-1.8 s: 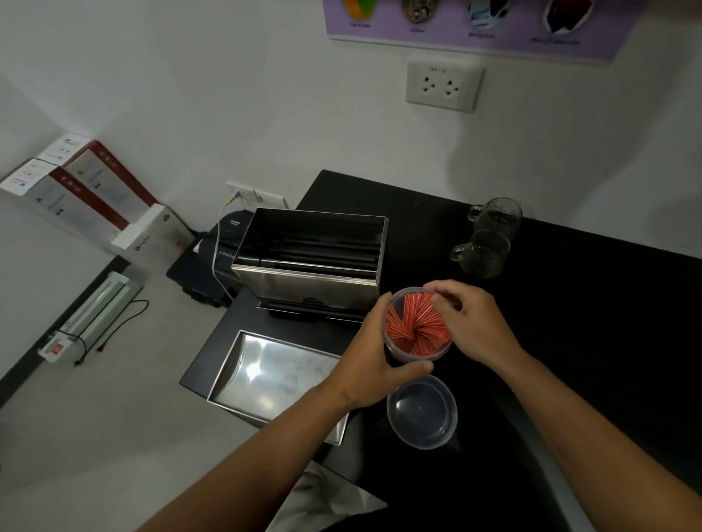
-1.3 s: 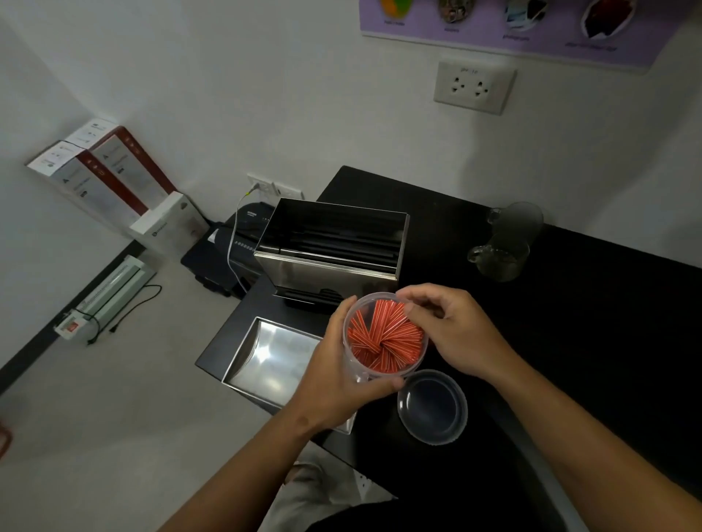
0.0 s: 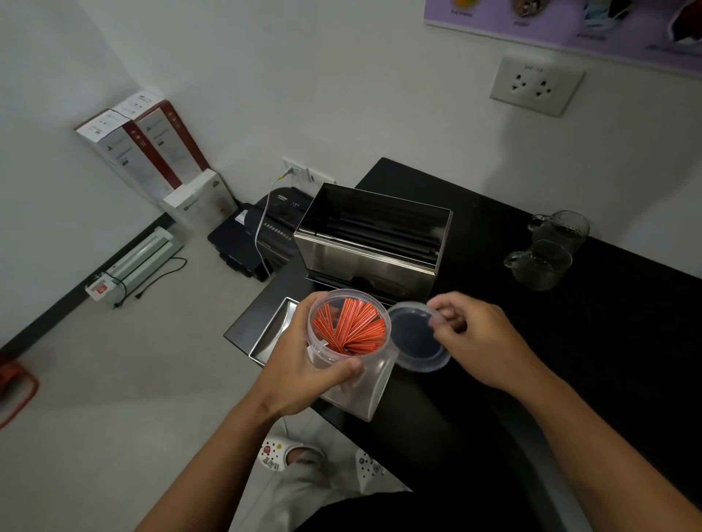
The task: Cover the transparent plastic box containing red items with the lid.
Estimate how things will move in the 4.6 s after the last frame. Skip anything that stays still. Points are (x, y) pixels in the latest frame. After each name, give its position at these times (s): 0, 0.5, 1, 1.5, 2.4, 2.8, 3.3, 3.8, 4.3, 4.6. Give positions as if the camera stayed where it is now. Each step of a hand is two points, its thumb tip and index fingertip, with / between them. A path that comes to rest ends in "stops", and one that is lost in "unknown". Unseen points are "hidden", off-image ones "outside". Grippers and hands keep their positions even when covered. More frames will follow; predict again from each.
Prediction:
clear plastic container of red straws: (348, 335) (339, 331) (325, 342) (334, 347) (326, 348) (335, 332) (343, 316) (345, 293) (345, 307) (344, 295)
round clear plastic lid: (418, 337) (376, 300) (358, 309) (337, 320) (304, 306) (307, 284) (303, 280) (287, 272) (306, 286) (278, 278)
left hand: (363, 353)/(338, 288) (348, 333)/(332, 284) (318, 320)/(323, 285) (322, 314)/(323, 278) (302, 316)/(287, 244) (322, 300)/(333, 247) (323, 302)/(324, 238) (308, 279)/(306, 225) (332, 311)/(324, 222) (311, 290)/(300, 219)
right hand: (434, 320)/(425, 310) (390, 324)/(383, 295) (363, 344)/(360, 311) (346, 349)/(342, 319) (333, 380)/(330, 321) (338, 348)/(339, 295) (357, 327)/(367, 278) (355, 305)/(384, 248) (377, 274)/(332, 306) (351, 314)/(377, 242)

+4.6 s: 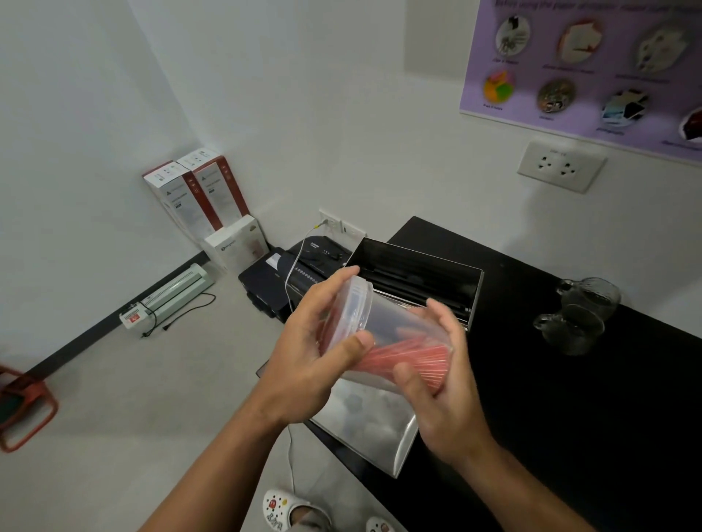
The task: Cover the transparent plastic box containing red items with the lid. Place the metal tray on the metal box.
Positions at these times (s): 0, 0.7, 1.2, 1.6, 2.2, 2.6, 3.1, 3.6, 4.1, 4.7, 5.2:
clear plastic container of red straws: (393, 342) (396, 360) (406, 339) (402, 339) (397, 342) (398, 338) (415, 356) (489, 395) (531, 399) stops
round clear plastic lid: (346, 321) (370, 340) (360, 312) (367, 312) (368, 318) (366, 323) (403, 351) (491, 392) (534, 392) stops
left hand: (366, 335)/(356, 271) (398, 369)/(378, 282) (391, 316)/(375, 256) (393, 325)/(383, 268) (393, 327)/(385, 275) (381, 316)/(373, 264) (378, 330)/(392, 306) (463, 371)/(455, 347) (505, 385)/(506, 351) (421, 364)/(423, 340) (301, 374)/(291, 358)
right hand: (402, 359)/(423, 297) (421, 322)/(379, 329) (415, 350)/(444, 287) (421, 340)/(420, 311) (423, 327)/(404, 314) (429, 325)/(413, 311) (454, 332)/(445, 315) (514, 366)/(505, 354) (558, 375)/(554, 363) (477, 358)/(470, 340) (388, 376)/(389, 364)

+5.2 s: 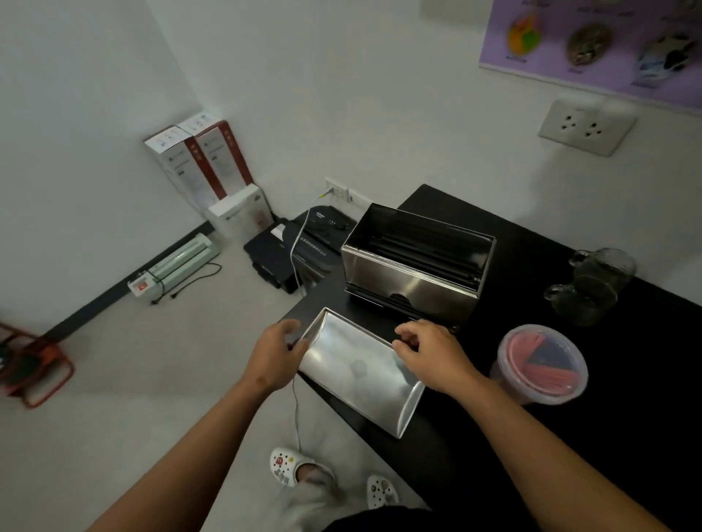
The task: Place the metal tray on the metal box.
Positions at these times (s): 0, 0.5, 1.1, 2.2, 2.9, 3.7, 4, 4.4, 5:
shiny metal tray: (360, 371) (354, 371) (342, 352) (337, 306) (388, 227) (415, 203) (415, 210) (421, 216) (416, 224)
left hand: (307, 339)/(296, 324) (284, 363)/(306, 351) (278, 326)/(280, 306) (306, 310)/(293, 300) (338, 235)/(335, 232) (377, 208)/(368, 218) (378, 213)/(369, 222) (371, 216)/(374, 217) (361, 225)/(363, 211)
right hand: (394, 342)/(394, 331) (396, 348)/(399, 358) (391, 332)/(394, 349) (403, 303)/(400, 274) (442, 249)/(473, 216) (468, 214)/(487, 203) (465, 227)/(485, 217) (473, 238)/(493, 227) (472, 256)/(491, 237)

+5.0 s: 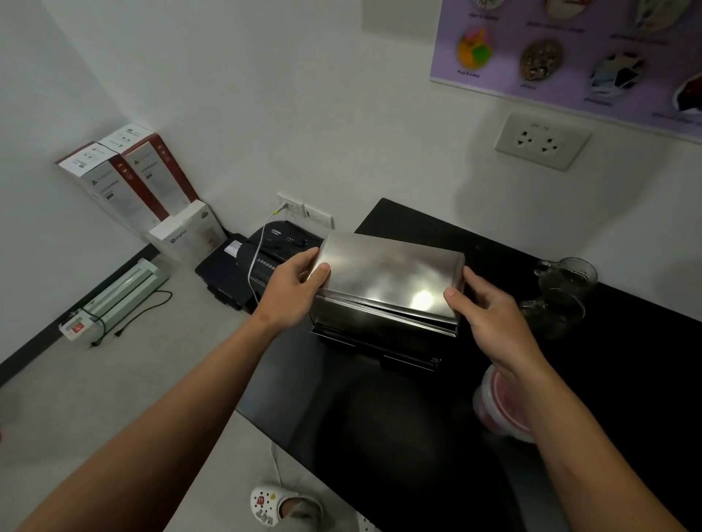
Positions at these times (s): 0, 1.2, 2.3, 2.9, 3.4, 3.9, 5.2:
shiny metal tray: (387, 276) (387, 282) (386, 281) (384, 281) (386, 280) (385, 281) (394, 260)
stainless steel dispenser box: (383, 319) (383, 319) (383, 319) (383, 319) (383, 319) (383, 319) (386, 297)
left hand: (323, 265)/(324, 247) (411, 328)/(408, 299) (415, 330)/(419, 304) (417, 271)/(422, 258) (317, 267)/(317, 248) (308, 278)/(313, 268) (333, 258)/(344, 252)
right hand: (446, 290)/(462, 264) (459, 346)/(450, 314) (456, 347)/(450, 319) (440, 285)/(448, 265) (374, 271)/(374, 263) (328, 258)/(323, 243) (413, 300)/(449, 278)

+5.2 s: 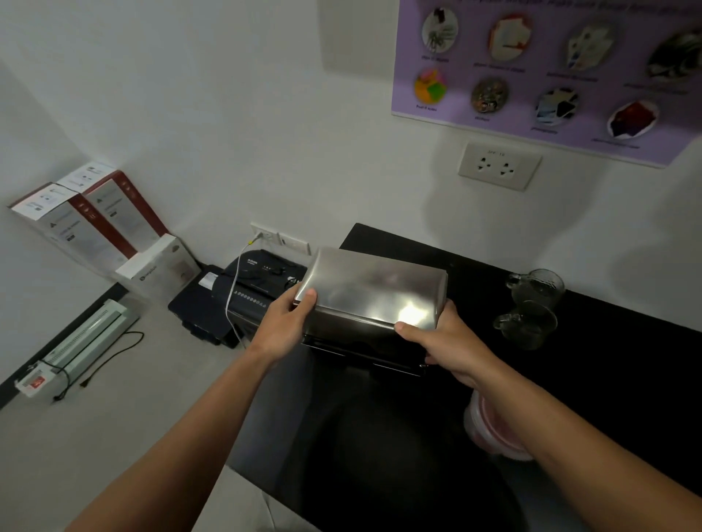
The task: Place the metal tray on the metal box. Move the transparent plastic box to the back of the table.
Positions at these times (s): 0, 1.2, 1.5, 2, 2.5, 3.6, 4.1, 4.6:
clear plastic container of red straws: (496, 426) (496, 426) (496, 426) (496, 426) (498, 412) (474, 294) (484, 266) (487, 265)
round clear plastic lid: (502, 423) (502, 423) (502, 423) (502, 423) (505, 409) (480, 284) (489, 255) (493, 253)
shiny metal tray: (373, 287) (402, 213) stops
stainless steel dispenser box: (369, 327) (393, 247) stops
left hand: (313, 290)/(323, 283) (352, 210)/(355, 223) (354, 246)/(335, 245) (446, 380)/(436, 355) (517, 439)/(507, 389) (483, 306)/(478, 287) (502, 278)/(493, 254) (491, 277)/(514, 260)
right hand: (396, 326)/(428, 299) (426, 230)/(450, 234) (448, 246)/(453, 245) (511, 365)/(507, 334) (525, 411)/(516, 383) (500, 290)/(500, 276) (507, 265)/(506, 257) (508, 237)/(510, 222)

